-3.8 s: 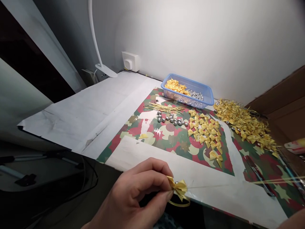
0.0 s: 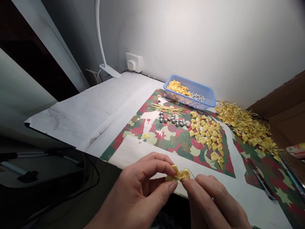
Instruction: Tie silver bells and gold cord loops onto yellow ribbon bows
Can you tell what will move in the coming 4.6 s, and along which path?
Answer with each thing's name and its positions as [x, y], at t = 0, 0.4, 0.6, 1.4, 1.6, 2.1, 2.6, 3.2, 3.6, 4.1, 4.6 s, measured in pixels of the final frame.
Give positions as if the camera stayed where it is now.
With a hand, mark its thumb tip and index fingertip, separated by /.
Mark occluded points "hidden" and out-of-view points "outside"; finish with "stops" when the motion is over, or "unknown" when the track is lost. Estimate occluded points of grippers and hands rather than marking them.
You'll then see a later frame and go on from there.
sewing needle with thread: [192, 174] [190, 172] [192, 182] [190, 176] [192, 176] [188, 166] hidden hidden hidden hidden hidden
left hand: [175, 183]/[179, 186] [176, 181]/[181, 189] [176, 178]/[178, 185] [178, 180]/[178, 182] [180, 178]/[180, 180] [181, 177]/[185, 183] [178, 180]/[186, 184] [178, 178]/[185, 182] [171, 173]/[185, 178] [170, 174]/[187, 172] [179, 174]/[180, 182]
right hand: [192, 185]/[182, 184] [194, 181]/[186, 184] [192, 183]/[188, 178] [196, 177]/[191, 176] [196, 183]/[188, 169] [195, 182]/[185, 177] [192, 176]/[188, 182] [191, 174]/[188, 181] [188, 170]/[186, 180] [187, 167]/[185, 178] [189, 171]/[182, 173]

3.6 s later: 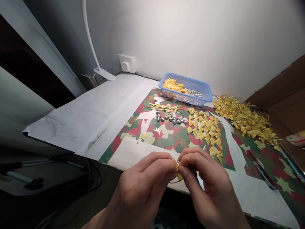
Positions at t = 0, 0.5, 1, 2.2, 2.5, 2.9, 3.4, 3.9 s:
yellow ribbon bow with bell and gold cord loop: [178, 168] [177, 168] [178, 173] [173, 176] stops
left hand: [168, 171]/[180, 175] [167, 172]/[182, 169] [175, 171]/[175, 179] [173, 173]/[177, 182] [172, 171]/[174, 182] [169, 172]/[172, 181] [170, 174]/[175, 181] [176, 174]/[175, 178]
right hand: [184, 167]/[182, 177] [182, 164]/[181, 175] [185, 168]/[177, 171] [186, 178]/[179, 182] [191, 177]/[182, 182] [190, 179]/[182, 178] [190, 181]/[179, 179] [186, 186]/[177, 176]

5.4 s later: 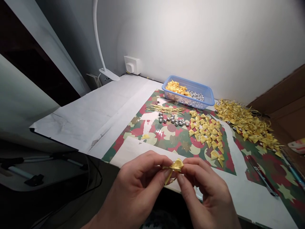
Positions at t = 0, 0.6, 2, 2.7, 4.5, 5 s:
left hand: [170, 170]/[176, 171] [169, 176]/[179, 176] [164, 177]/[176, 180] [174, 175]/[171, 185] [167, 176]/[171, 188] [176, 177]/[172, 184]
right hand: [183, 176]/[175, 178] [184, 179]/[179, 182] [187, 179]/[181, 185] [187, 178]/[179, 182] [185, 178]/[179, 184] [195, 181]/[185, 177]

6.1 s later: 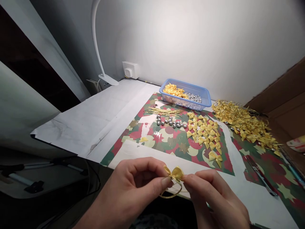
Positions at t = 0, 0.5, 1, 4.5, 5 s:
left hand: [175, 178]/[171, 184] [172, 170]/[168, 179] [174, 170]/[169, 181] [177, 173]/[172, 179] [177, 174]/[173, 183]

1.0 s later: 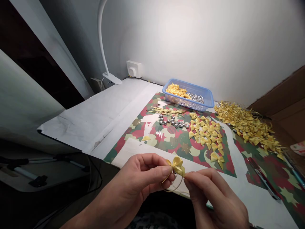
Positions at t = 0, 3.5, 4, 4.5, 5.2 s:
yellow ribbon bow with bell and gold cord loop: [175, 167] [176, 167] [176, 169] [178, 172] [181, 184]
left hand: [176, 168]/[172, 178] [179, 171]/[175, 176] [180, 173]/[176, 181] [173, 178]/[182, 190] [178, 188]/[179, 201]

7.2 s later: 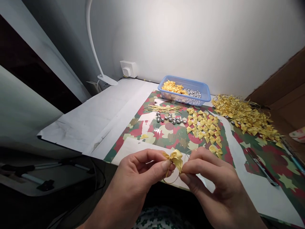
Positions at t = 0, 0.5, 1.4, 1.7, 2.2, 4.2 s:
yellow ribbon bow with bell and gold cord loop: [174, 159] [173, 159] [177, 166] [177, 172] [177, 170] [178, 177]
left hand: [174, 160]/[171, 169] [176, 164]/[172, 170] [169, 174]/[181, 177] [172, 175]/[181, 181] [171, 175]/[179, 180] [182, 179]/[177, 181]
right hand: [185, 173]/[185, 184] [192, 158]/[186, 166] [193, 161]/[185, 167] [189, 161]/[179, 168] [187, 175]/[183, 182] unknown

